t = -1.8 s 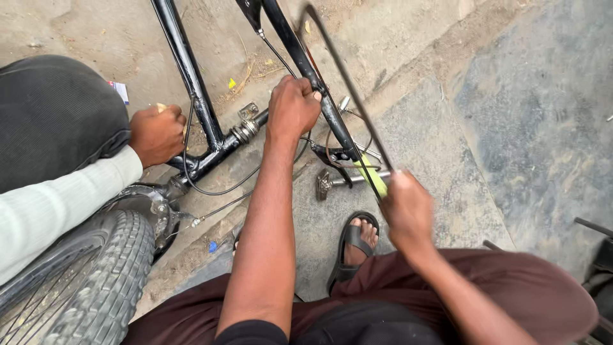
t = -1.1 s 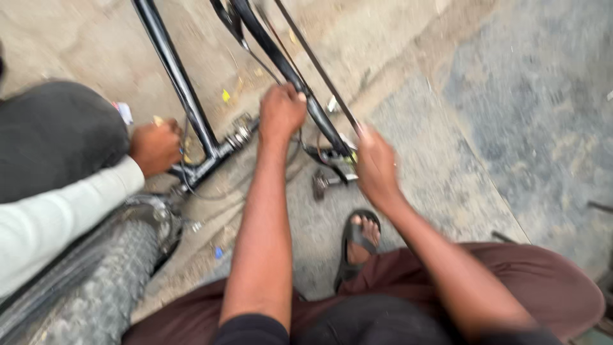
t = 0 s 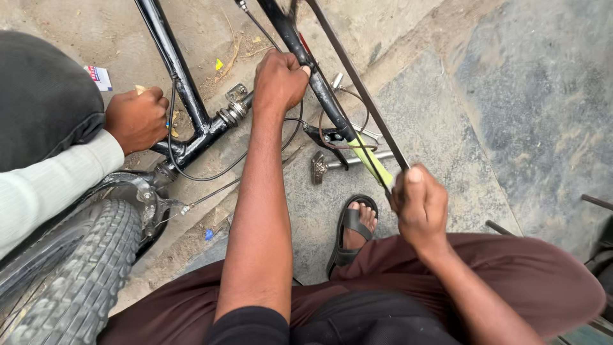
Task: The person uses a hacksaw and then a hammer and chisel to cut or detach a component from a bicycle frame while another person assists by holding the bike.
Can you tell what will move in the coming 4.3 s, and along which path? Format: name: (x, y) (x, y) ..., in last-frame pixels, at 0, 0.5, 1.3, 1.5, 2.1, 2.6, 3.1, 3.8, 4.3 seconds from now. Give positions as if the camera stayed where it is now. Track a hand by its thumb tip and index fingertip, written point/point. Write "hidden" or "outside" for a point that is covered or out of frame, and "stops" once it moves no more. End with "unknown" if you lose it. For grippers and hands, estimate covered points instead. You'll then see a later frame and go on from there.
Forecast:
hacksaw with orange blade: (345, 81) (334, 76) (336, 74) (335, 72) (322, 38) (317, 30) (320, 28) (338, 77) (324, 51)
left hand: (304, 73)/(291, 85) (297, 75)/(289, 84) (301, 76)/(297, 84) (308, 77)/(298, 86) (304, 79)/(300, 86) (301, 71)/(295, 80) (306, 69)/(295, 78) (307, 76)/(302, 81) (303, 73)/(301, 77)
right hand: (398, 156)/(390, 176) (382, 138)/(375, 148) (394, 154)/(392, 181) (377, 168)/(374, 153) (379, 127)/(373, 154) (366, 107)/(361, 131) (379, 109)/(372, 137) (398, 146)/(388, 171) (388, 132)/(379, 148)

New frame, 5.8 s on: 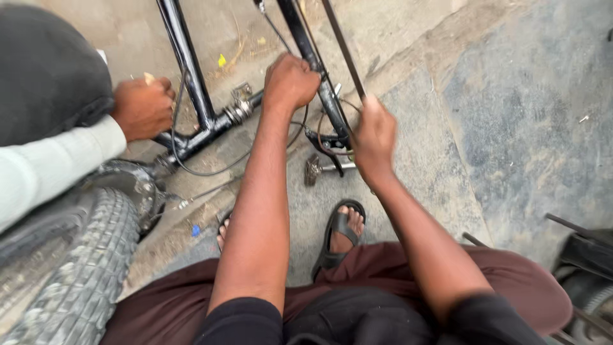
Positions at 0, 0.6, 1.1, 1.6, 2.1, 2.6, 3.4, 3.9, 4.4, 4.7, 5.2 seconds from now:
hacksaw with orange blade: (330, 36) (331, 32) (330, 36) (391, 9) (435, 66) (416, 82) stops
metal-handled hammer: (332, 168) (332, 168) (332, 168) (332, 168) (332, 168) (336, 168) (440, 123) (366, 97) (371, 94) (461, 70) (408, 72)
left hand: (311, 83)/(312, 88) (311, 78)/(307, 82) (314, 78)/(308, 82) (313, 89)/(303, 96) (310, 82)/(296, 87) (313, 84)/(303, 89) (311, 76)/(298, 85) stops
right hand: (374, 116)/(370, 140) (366, 112)/(362, 130) (375, 128)/(376, 121) (417, 53)/(410, 76) (417, 126)/(429, 125) (367, 172)/(370, 159) (433, 132)/(447, 127) (373, 114)/(377, 102) (380, 103)/(389, 108) (433, 107)/(423, 103) (399, 104)/(402, 106)

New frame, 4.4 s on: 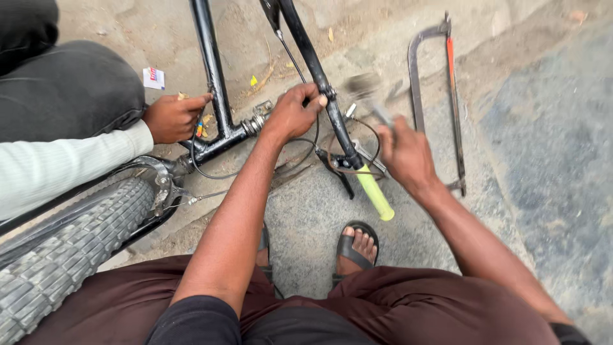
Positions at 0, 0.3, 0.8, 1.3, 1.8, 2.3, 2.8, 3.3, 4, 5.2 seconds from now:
metal-handled hammer: (378, 112) (460, 81) (404, 87) (480, 119) (488, 111) (503, 112) (528, 100) (540, 83) (375, 114) (543, 164)
right hand: (389, 121)/(403, 127) (432, 122)/(431, 121) (397, 120)/(406, 123) (421, 129)/(415, 132) (429, 119)/(420, 123) (425, 128)/(419, 121) (430, 111)/(429, 113) (442, 114)/(437, 115) (384, 131)/(398, 136) (433, 141)/(428, 133)

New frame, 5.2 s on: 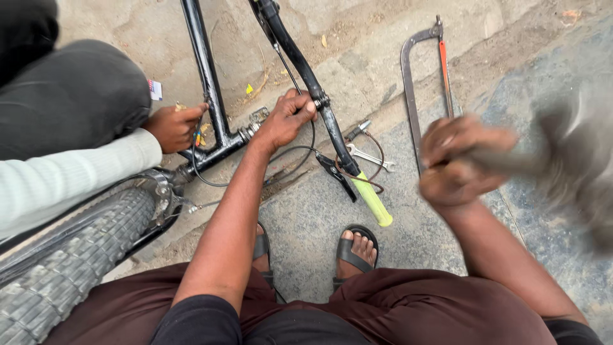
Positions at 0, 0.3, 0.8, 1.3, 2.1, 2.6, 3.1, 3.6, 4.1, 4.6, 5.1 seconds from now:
hacksaw with orange blade: (427, 101) (427, 101) (427, 101) (427, 101) (427, 101) (427, 101) (427, 101) (427, 101) (408, 157) (440, 147) (275, 100)
metal-handled hammer: (536, 165) (399, 91) (384, 111) (377, 124) (387, 96) (389, 100) (405, 165) (389, 160) stops
left hand: (317, 106)/(312, 119) (315, 104)/(312, 117) (315, 104)/(309, 117) (316, 113)/(312, 121) (318, 102)/(312, 118) (316, 105)/(311, 120) (314, 101)/(309, 117) (314, 100)/(305, 113) (317, 101)/(312, 106) (317, 102)/(312, 109) (317, 105)/(307, 112)
right hand: (425, 146)/(421, 137) (397, 112)/(407, 124) (384, 123)/(395, 126) (376, 141)/(389, 150) (386, 122)/(393, 131) (387, 126)/(401, 133) (406, 171)/(404, 191) (421, 187)/(435, 180) (438, 197)/(441, 184) (517, 174)/(509, 163) (373, 161)/(359, 168)

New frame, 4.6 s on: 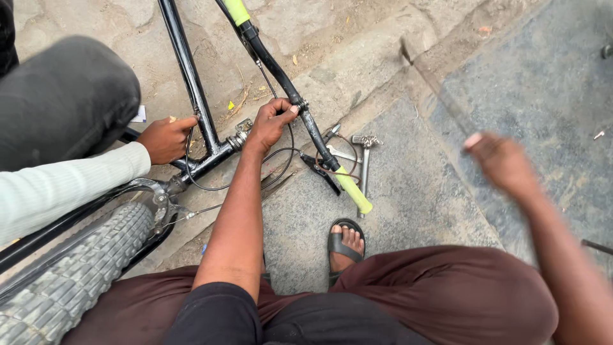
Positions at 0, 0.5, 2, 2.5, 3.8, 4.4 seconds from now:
hacksaw with orange blade: (439, 91) (325, 69) (306, 93) (302, 87) (306, 108) (288, 59)
right hand: (470, 153)/(463, 147) (360, 148)/(346, 159) (366, 165)/(351, 180) (352, 150)/(343, 169) (373, 175)/(363, 195) (341, 131)/(339, 149)

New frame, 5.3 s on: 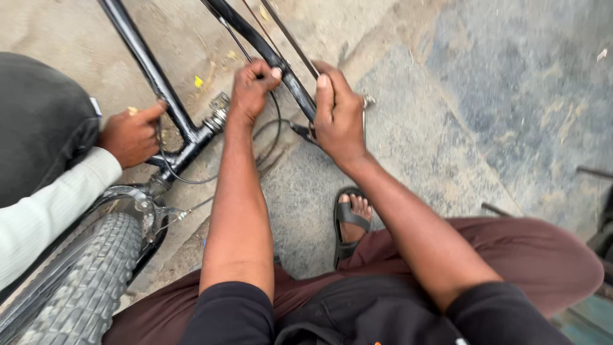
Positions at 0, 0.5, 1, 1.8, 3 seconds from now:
hacksaw with orange blade: (283, 34) (279, 23) (300, 59) (296, 35) (287, 34)
right hand: (337, 108)/(328, 96) (337, 103)/(331, 86) (354, 133)/(348, 110) (341, 103)/(338, 85) (336, 109)/(331, 93)

